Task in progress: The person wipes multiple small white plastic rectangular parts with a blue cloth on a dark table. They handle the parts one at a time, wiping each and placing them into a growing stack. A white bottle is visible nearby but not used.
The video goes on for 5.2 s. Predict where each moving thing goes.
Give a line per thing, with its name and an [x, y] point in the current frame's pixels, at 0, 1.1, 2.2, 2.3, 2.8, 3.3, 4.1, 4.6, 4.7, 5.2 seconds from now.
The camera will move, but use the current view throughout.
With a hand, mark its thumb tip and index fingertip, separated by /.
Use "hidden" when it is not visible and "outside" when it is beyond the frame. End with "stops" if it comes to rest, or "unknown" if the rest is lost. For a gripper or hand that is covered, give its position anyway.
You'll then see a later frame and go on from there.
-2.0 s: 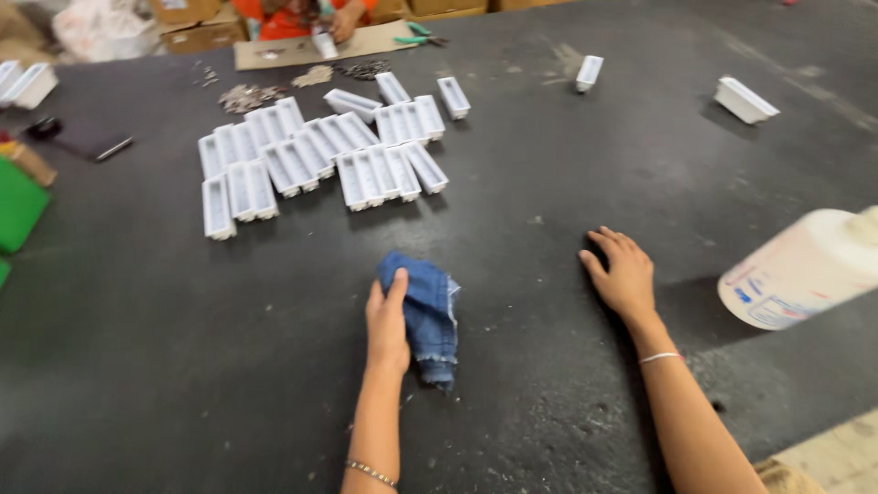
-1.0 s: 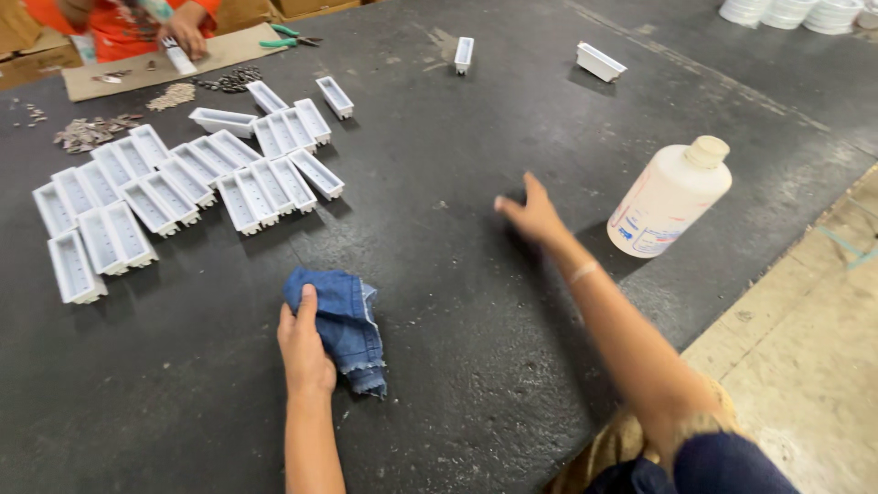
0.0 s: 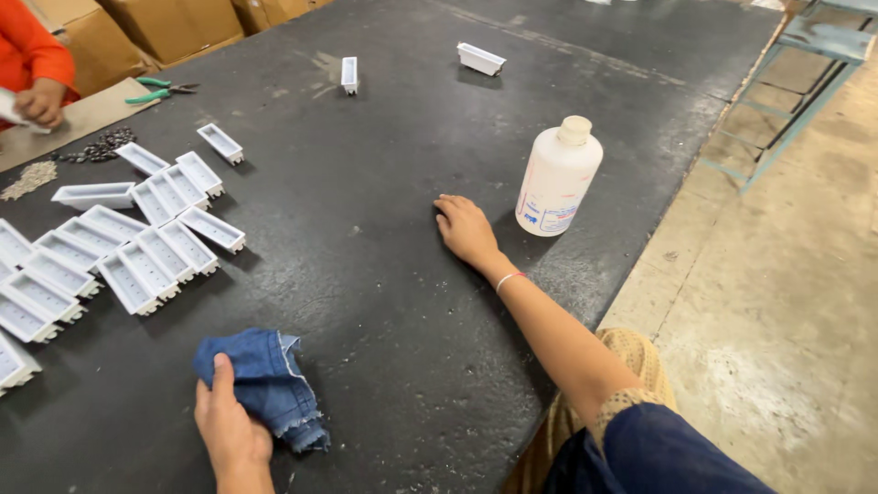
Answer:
blue denim cloth: [268, 384] [263, 389] [280, 382] [281, 382] [278, 384] [284, 379] stops
left hand: [219, 357]/[226, 345] [216, 360]/[225, 347] [233, 355]/[239, 346] [234, 354]/[240, 346] [232, 355]/[237, 345] [234, 350]/[237, 342] [235, 351]/[242, 342] stops
right hand: [441, 220]/[439, 203] [447, 106]/[485, 93] [442, 206]/[439, 199] [442, 204]/[438, 198] [455, 108]/[470, 99] [399, 201]/[394, 190] [394, 251]/[386, 249] stops

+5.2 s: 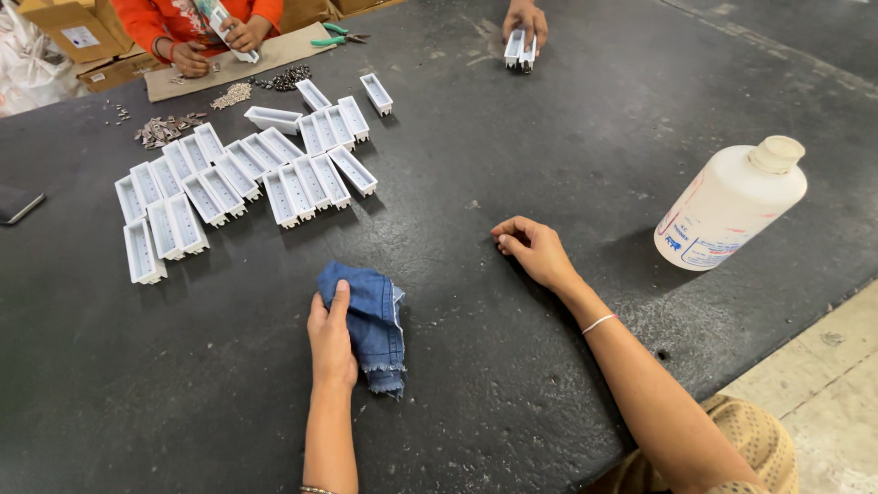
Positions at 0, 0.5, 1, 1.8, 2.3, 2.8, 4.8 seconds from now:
blue denim cloth: [372, 324] [378, 319] [414, 292] [452, 254] [445, 268] [438, 280] hidden
left hand: [340, 285]/[347, 278] [346, 282]/[354, 279] [366, 269]/[370, 258] [415, 266]/[414, 260] unknown
right hand: [503, 238]/[495, 233] [506, 235]/[500, 230] [489, 232]/[488, 219] [469, 248]/[470, 246] unknown

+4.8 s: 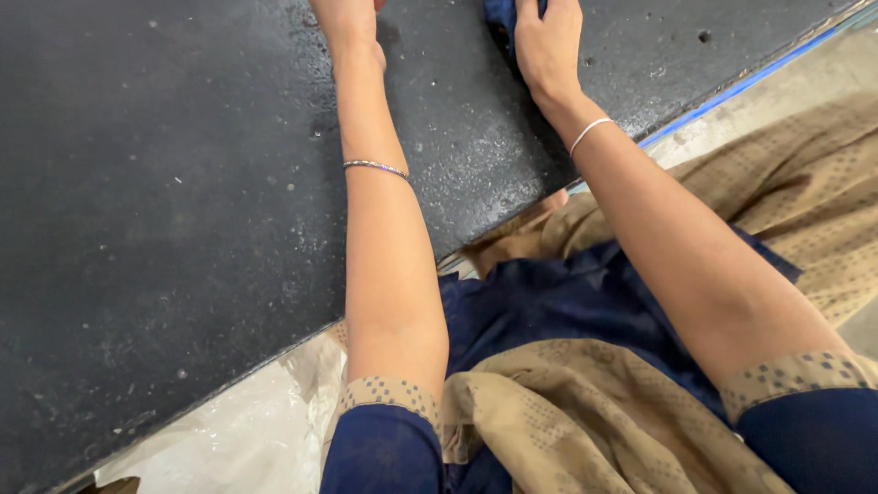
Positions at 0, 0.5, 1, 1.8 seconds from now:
blue denim cloth: hidden hidden [499, 5] outside

